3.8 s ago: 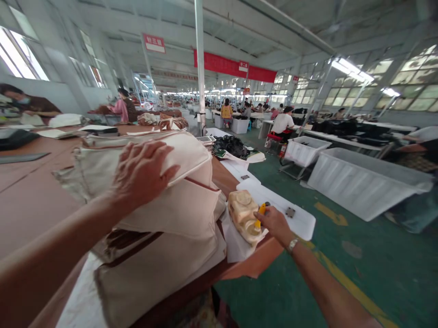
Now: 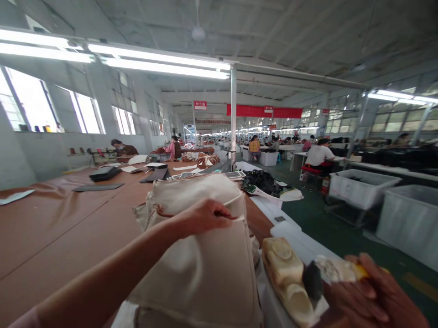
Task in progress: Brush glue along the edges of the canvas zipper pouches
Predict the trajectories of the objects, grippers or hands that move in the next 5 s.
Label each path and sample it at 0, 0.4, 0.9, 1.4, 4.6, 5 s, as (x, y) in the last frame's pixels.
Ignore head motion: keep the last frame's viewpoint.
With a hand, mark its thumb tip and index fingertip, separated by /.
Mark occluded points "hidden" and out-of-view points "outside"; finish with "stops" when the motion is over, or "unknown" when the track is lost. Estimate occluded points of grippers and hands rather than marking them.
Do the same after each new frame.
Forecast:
yellow-handled glue brush: hidden (329, 271) (312, 268) (330, 272) (231, 320) (213, 313)
cream canvas zipper pouch: (198, 272) outside outside outside outside outside
left hand: (230, 223)/(230, 224) (229, 294)/(230, 293) (236, 306)/(238, 308) outside outside/(127, 323) outside

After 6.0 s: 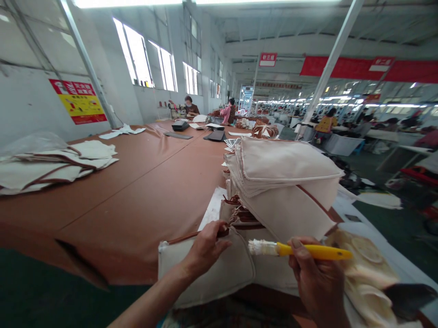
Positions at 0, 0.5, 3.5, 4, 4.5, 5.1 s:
yellow-handled glue brush: (300, 250) (288, 246) hidden hidden hidden outside
cream canvas zipper pouch: (207, 271) (211, 282) (175, 184) stops
cream canvas zipper pouch: (287, 161) (287, 161) (308, 153) (312, 175) (299, 293) (280, 307)
left hand: (228, 242)/(229, 230) (233, 244)/(237, 245) (305, 140)/(292, 139) (308, 152)/(303, 152) (312, 263)/(323, 257) (295, 278)/(307, 279)
right hand: (296, 242)/(292, 245) (280, 237)/(278, 245) unknown

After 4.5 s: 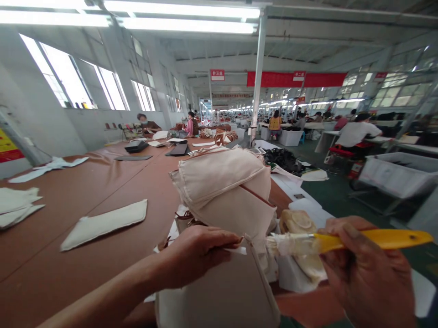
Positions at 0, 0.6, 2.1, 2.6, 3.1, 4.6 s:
yellow-handled glue brush: hidden (297, 265) hidden hidden (369, 280) (353, 281)
cream canvas zipper pouch: (216, 292) (207, 313) outside outside hidden (196, 301)
left hand: (232, 257)/(243, 248) (222, 278)/(234, 273) (245, 300)/(220, 279) (185, 308)/(182, 303) unknown

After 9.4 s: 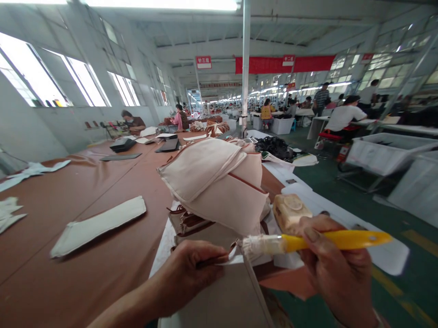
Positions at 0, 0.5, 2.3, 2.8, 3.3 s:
yellow-handled glue brush: (315, 241) (302, 236) hidden (290, 242) (282, 250)
cream canvas zipper pouch: (216, 296) outside (193, 296) (199, 298) (197, 301)
left hand: (227, 272)/(228, 276) (218, 294)/(218, 283) (203, 256)/(201, 247) (226, 255)/(221, 255) (223, 274)/(221, 271)

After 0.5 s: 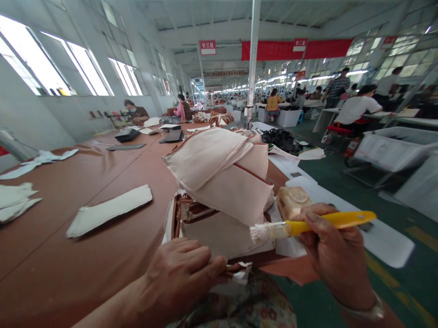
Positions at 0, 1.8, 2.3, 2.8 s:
yellow-handled glue brush: (311, 225) hidden (295, 232) (287, 239)
cream canvas zipper pouch: (202, 305) (198, 276) (205, 279) (203, 281)
left hand: (225, 275)/(225, 266) (208, 242)/(206, 233) (230, 241)/(225, 242) (228, 259)/(226, 256)

